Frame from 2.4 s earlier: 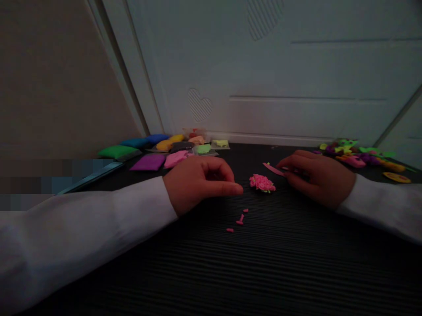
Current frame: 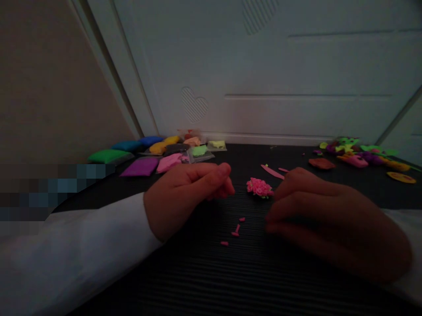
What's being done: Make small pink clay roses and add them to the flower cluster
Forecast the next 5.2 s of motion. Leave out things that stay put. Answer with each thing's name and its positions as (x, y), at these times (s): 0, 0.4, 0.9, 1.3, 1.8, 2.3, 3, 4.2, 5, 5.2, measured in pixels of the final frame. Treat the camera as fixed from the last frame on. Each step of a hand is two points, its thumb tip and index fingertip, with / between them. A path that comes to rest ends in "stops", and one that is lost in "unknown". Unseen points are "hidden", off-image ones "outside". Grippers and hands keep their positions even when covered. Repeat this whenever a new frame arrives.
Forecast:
small pink clay piece: hidden hidden (268, 228) (274, 234) (261, 247) (265, 249) stops
left hand: (239, 169)/(230, 198) (236, 160)/(231, 196) (235, 161)/(230, 195) (235, 166)/(230, 199) (241, 216)/(248, 221) (242, 215)/(243, 222) (241, 198)/(237, 189) (244, 200)/(244, 180) (265, 195)/(249, 150) (259, 198)/(252, 152)
right hand: (268, 224)/(266, 227) (270, 226)/(267, 229) (269, 229)/(265, 230) (267, 240)/(273, 237) (260, 245)/(255, 254) (261, 230)/(252, 238) (269, 218)/(258, 231) (274, 217)/(257, 228) (256, 194)/(238, 195) (264, 200)/(256, 206)

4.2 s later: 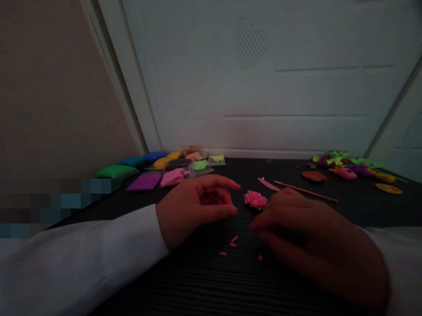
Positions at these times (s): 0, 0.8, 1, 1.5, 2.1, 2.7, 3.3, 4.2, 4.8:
small pink clay piece: (235, 239) (235, 239) (235, 239) (235, 239) (235, 239) (235, 239) (235, 239) (240, 232) (253, 240)
small pink clay piece: (233, 245) (233, 245) (233, 245) (233, 245) (233, 245) (233, 245) (233, 245) (243, 233) (257, 238)
left hand: (241, 211)/(241, 192) (259, 205)/(245, 164) (253, 208)/(247, 166) (242, 223)/(246, 220) (239, 225)/(243, 229) (239, 225)/(243, 229) (236, 234)/(246, 243) (239, 226)/(239, 233) (250, 234)/(255, 243)
right hand: (268, 227)/(253, 236) (251, 204)/(234, 205) (258, 209)/(251, 215) (265, 232)/(272, 238) (262, 227)/(274, 228) (259, 217)/(268, 217) (270, 251)/(266, 256) (269, 263)/(267, 261) (253, 242)/(244, 238)

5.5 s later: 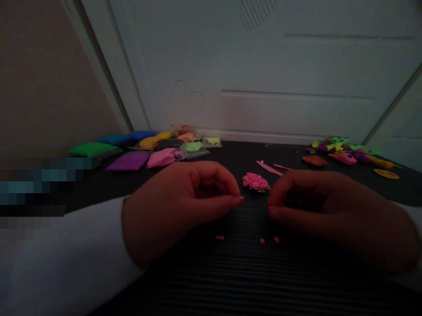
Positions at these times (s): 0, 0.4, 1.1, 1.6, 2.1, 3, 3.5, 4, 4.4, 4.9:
small pink clay piece: (270, 208) hidden hidden hidden hidden hidden hidden hidden (287, 217) (292, 220)
left hand: (244, 203)/(241, 201) (238, 203)/(248, 205) (227, 203)/(239, 208) (222, 204)/(240, 206) (227, 205)/(234, 207) (228, 205)/(229, 210) (225, 201)/(234, 204) (225, 201)/(239, 204) (222, 203)/(241, 208) (226, 206)/(237, 213)
right hand: (254, 217)/(256, 210) (266, 210)/(277, 215) (274, 206)/(275, 213) (288, 218)/(291, 229) (279, 222)/(287, 228) (280, 228)/(302, 235) (281, 220)/(302, 231) (280, 216)/(277, 225) (296, 217)/(280, 209) (318, 221)/(298, 234)

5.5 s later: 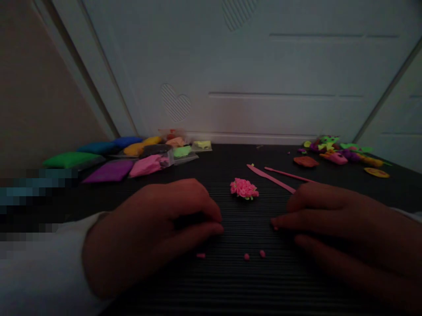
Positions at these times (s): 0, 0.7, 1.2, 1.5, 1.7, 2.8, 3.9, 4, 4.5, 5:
small pink clay piece: hidden hidden hidden hidden hidden (234, 215) hidden hidden (260, 229) hidden
small pink clay piece: (276, 228) (275, 232) (275, 232) (274, 232) (278, 236) hidden (284, 251) stops
left hand: (215, 223)/(218, 231) (214, 221)/(222, 230) (211, 224)/(218, 232) (216, 226)/(217, 234) (216, 227)/(215, 234) (225, 217)/(229, 153) (217, 202)/(227, 171) (217, 204)/(227, 173) (218, 202)/(229, 176) (217, 204)/(230, 182)
right hand: (301, 232)/(275, 240) (288, 229)/(269, 231) (290, 232)/(273, 242) (293, 232)/(274, 246) (295, 233)/(277, 247) (244, 216)/(233, 220) (289, 232)/(262, 246) (289, 232)/(263, 248) (284, 227)/(261, 241) (281, 235)/(255, 245)

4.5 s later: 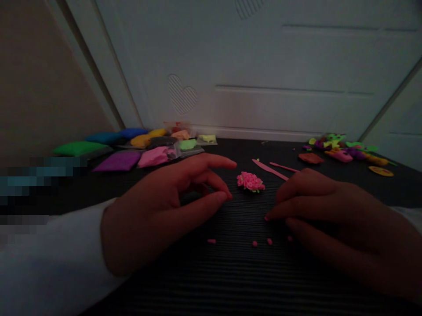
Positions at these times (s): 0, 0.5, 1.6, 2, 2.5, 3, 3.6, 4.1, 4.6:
left hand: (227, 192)/(237, 168) (226, 194)/(238, 174) (227, 194)/(237, 179) (229, 195)/(239, 180) (224, 196)/(237, 184) stops
right hand: (290, 217)/(268, 230) (287, 224)/(262, 233) (281, 229)/(260, 235) (286, 221)/(259, 227) (287, 226)/(257, 233) (283, 222)/(258, 230) (287, 218)/(262, 227) (285, 223)/(262, 234) (278, 212)/(259, 221)

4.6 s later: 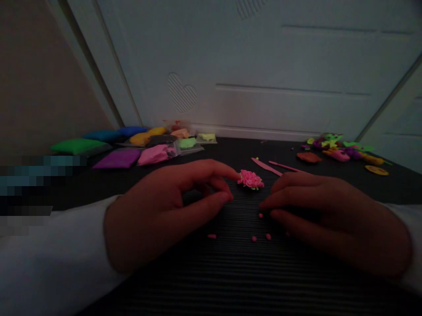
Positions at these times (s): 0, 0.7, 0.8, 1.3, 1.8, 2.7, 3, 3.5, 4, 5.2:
small pink clay piece: (260, 215) (264, 219) (272, 226) (276, 235) stops
small pink clay piece: (212, 236) (212, 236) (212, 236) (212, 236) (212, 236) (214, 236) (216, 217) (226, 205) (225, 206) hidden
left hand: (227, 192)/(238, 184) (228, 193)/(239, 186) (229, 194)/(239, 186) (227, 194)/(244, 184) (229, 197)/(234, 193) (207, 228)/(219, 250) (213, 217)/(219, 226) (220, 207)/(225, 213) (221, 208)/(227, 211) (224, 207)/(223, 210)
right hand: (276, 209)/(258, 218) (270, 218)/(268, 228) (276, 224)/(273, 235) (283, 230)/(273, 245) (292, 224)/(289, 233) (286, 229)/(283, 229) (288, 216)/(284, 220) (287, 213)/(281, 216) stops

